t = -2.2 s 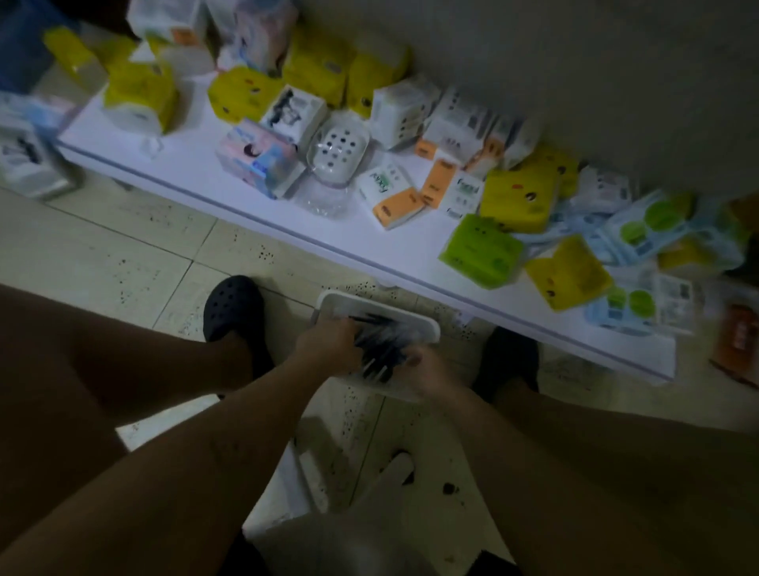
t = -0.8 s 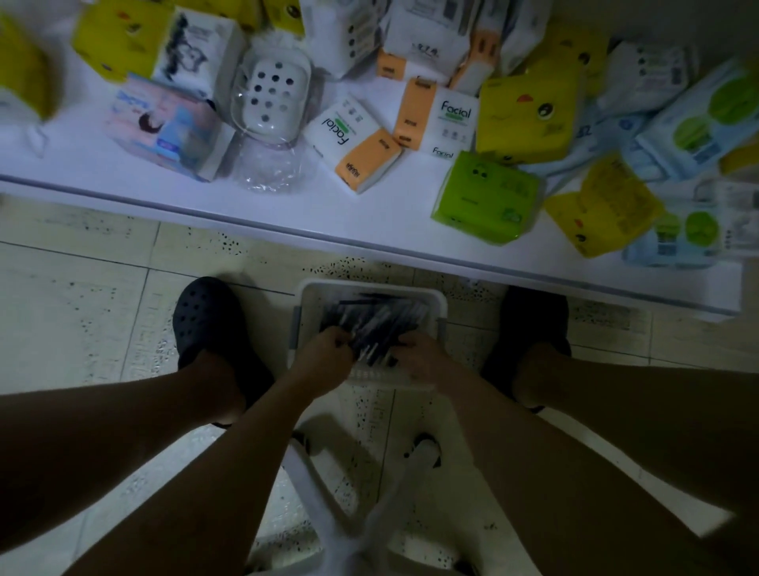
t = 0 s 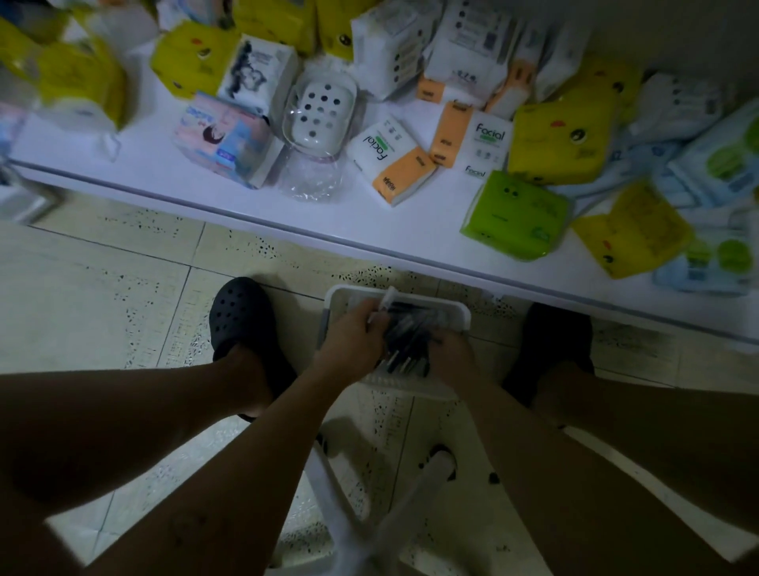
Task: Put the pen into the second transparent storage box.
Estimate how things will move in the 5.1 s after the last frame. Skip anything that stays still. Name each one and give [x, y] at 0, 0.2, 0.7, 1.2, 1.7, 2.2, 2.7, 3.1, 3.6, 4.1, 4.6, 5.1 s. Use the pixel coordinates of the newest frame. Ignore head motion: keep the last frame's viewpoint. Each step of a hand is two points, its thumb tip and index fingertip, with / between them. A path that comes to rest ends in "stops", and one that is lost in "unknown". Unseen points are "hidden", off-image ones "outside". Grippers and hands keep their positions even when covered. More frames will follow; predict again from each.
black pen with clear cap: [381, 311] [385, 311] [537, 175] hidden hidden hidden hidden hidden hidden hidden hidden hidden
black pen with clear cap: hidden [433, 333] [538, 287] hidden hidden hidden hidden hidden hidden hidden hidden hidden
left hand: [384, 309]/[391, 311] [387, 306]/[389, 316] [562, 214]/[582, 167] unknown
right hand: [433, 341]/[424, 345] [425, 331]/[422, 333] [550, 264]/[648, 208] unknown

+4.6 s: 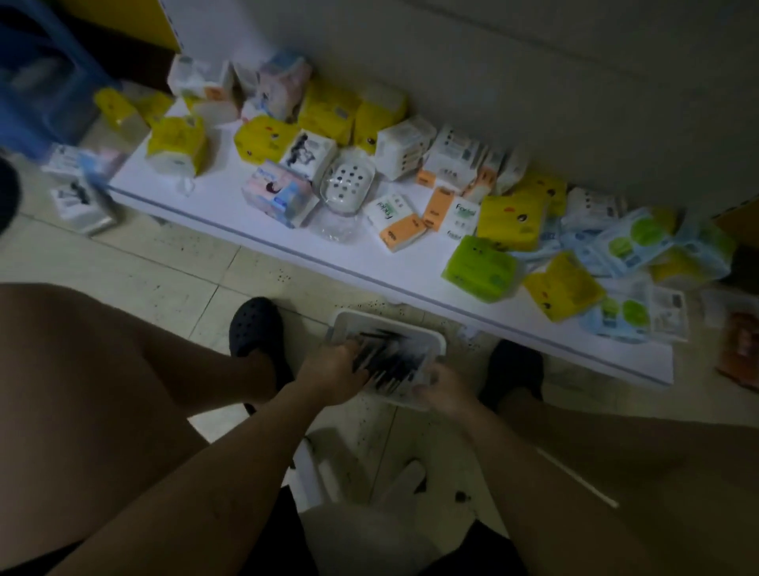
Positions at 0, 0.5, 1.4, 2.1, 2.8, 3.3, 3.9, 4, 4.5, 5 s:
black pen with clear cap: hidden hidden hidden hidden [404, 309] [576, 214] hidden hidden hidden hidden
black pen with clear cap: hidden hidden hidden [418, 380] [439, 340] [623, 222] hidden hidden hidden hidden
left hand: [370, 369]/[365, 347] [348, 366]/[342, 361] [373, 366]/[369, 366] [381, 381]/[371, 378] [408, 311]/[407, 310] [587, 207]/[607, 211] unknown
right hand: [412, 387]/[409, 377] [388, 369]/[386, 373] [402, 367]/[401, 372] [420, 360]/[415, 360] [431, 340]/[434, 332] [599, 232]/[582, 247] unknown

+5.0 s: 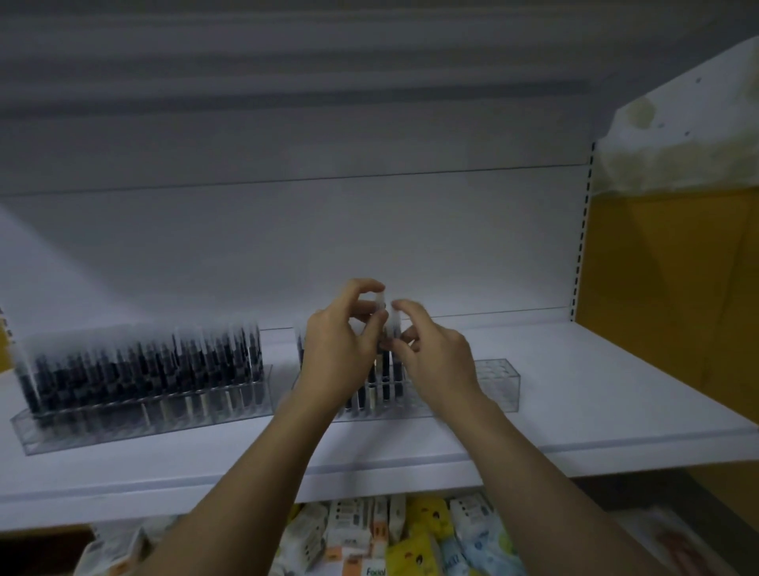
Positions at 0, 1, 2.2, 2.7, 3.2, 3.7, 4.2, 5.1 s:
left hand: [384, 309]/[385, 289] [389, 321]/[385, 308] outside outside outside outside outside outside
right hand: [384, 332]/[392, 296] [408, 368]/[403, 300] outside outside outside outside outside outside

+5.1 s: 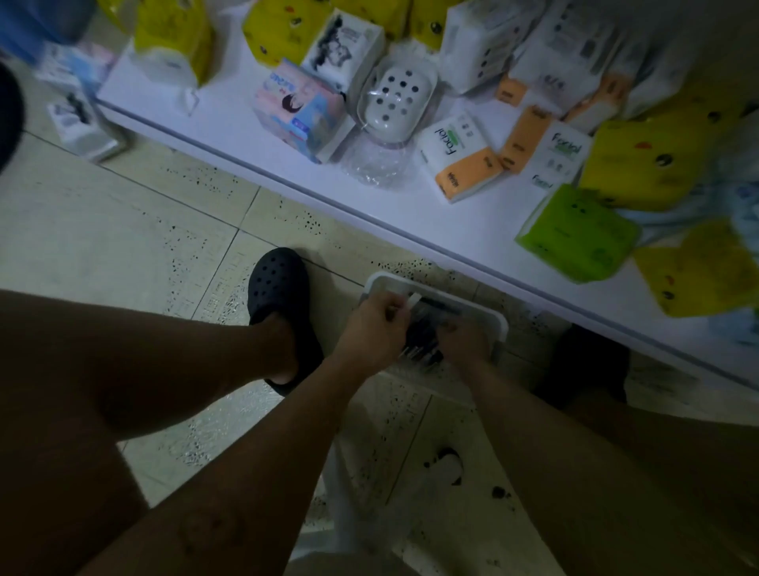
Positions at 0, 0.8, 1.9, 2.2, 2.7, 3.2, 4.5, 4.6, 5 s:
black pen with clear cap: [401, 311] outside hidden hidden hidden hidden hidden hidden hidden

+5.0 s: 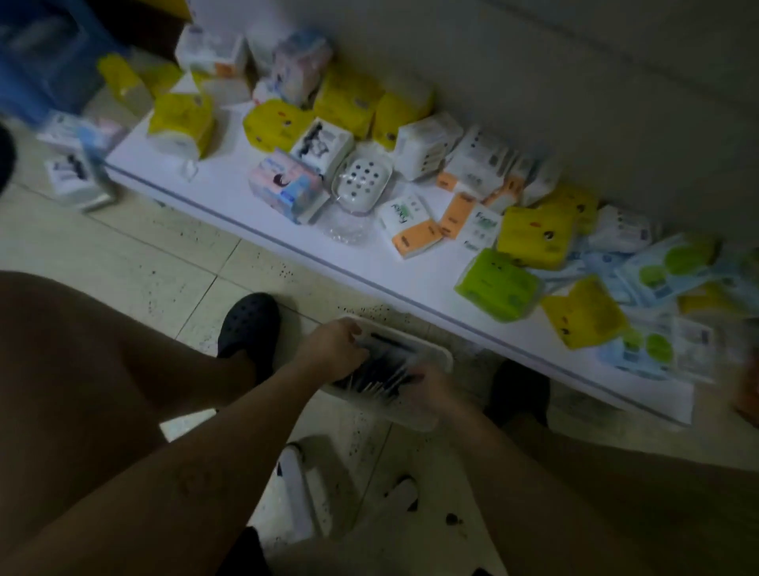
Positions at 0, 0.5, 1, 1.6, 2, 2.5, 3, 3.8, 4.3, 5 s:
black pen with clear cap: hidden hidden hidden hidden [375, 357] [439, 302] outside hidden hidden hidden
black pen with clear cap: hidden hidden hidden [384, 393] [412, 377] [479, 348] hidden hidden hidden hidden
left hand: [368, 350]/[358, 331] [350, 380]/[344, 374] [364, 376]/[360, 374] [368, 373]/[364, 373] [368, 362]/[369, 356] [473, 302]/[476, 288] unknown
right hand: [401, 388]/[405, 378] [389, 393]/[392, 384] [392, 381]/[392, 375] [394, 380]/[392, 370] [405, 370]/[416, 370] [475, 320]/[490, 330] unknown

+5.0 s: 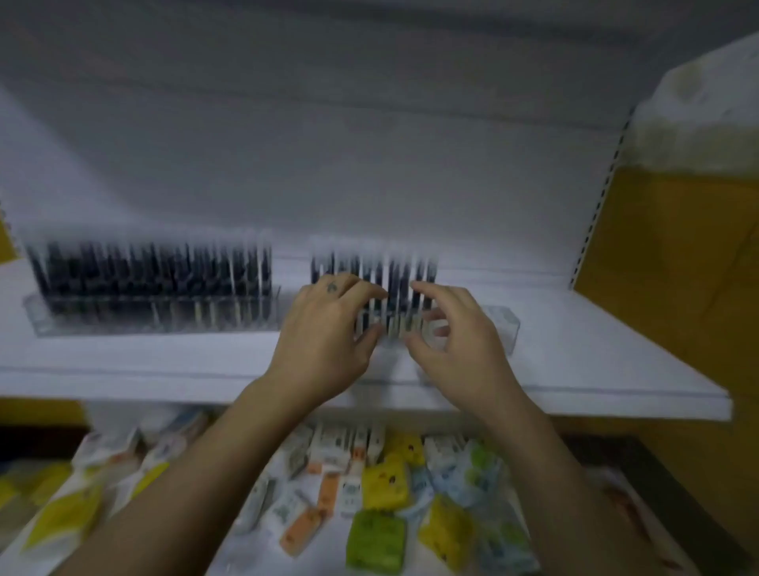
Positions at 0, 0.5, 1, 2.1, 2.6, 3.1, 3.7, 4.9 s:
black pen with clear cap: hidden hidden hidden hidden hidden hidden outside [374, 538]
left hand: [383, 323]/[383, 291] [325, 514]/[323, 485] outside outside outside outside outside [344, 522]/[345, 529]
right hand: [407, 324]/[411, 274] [345, 504]/[347, 462] outside outside outside outside outside [361, 523]/[361, 533]

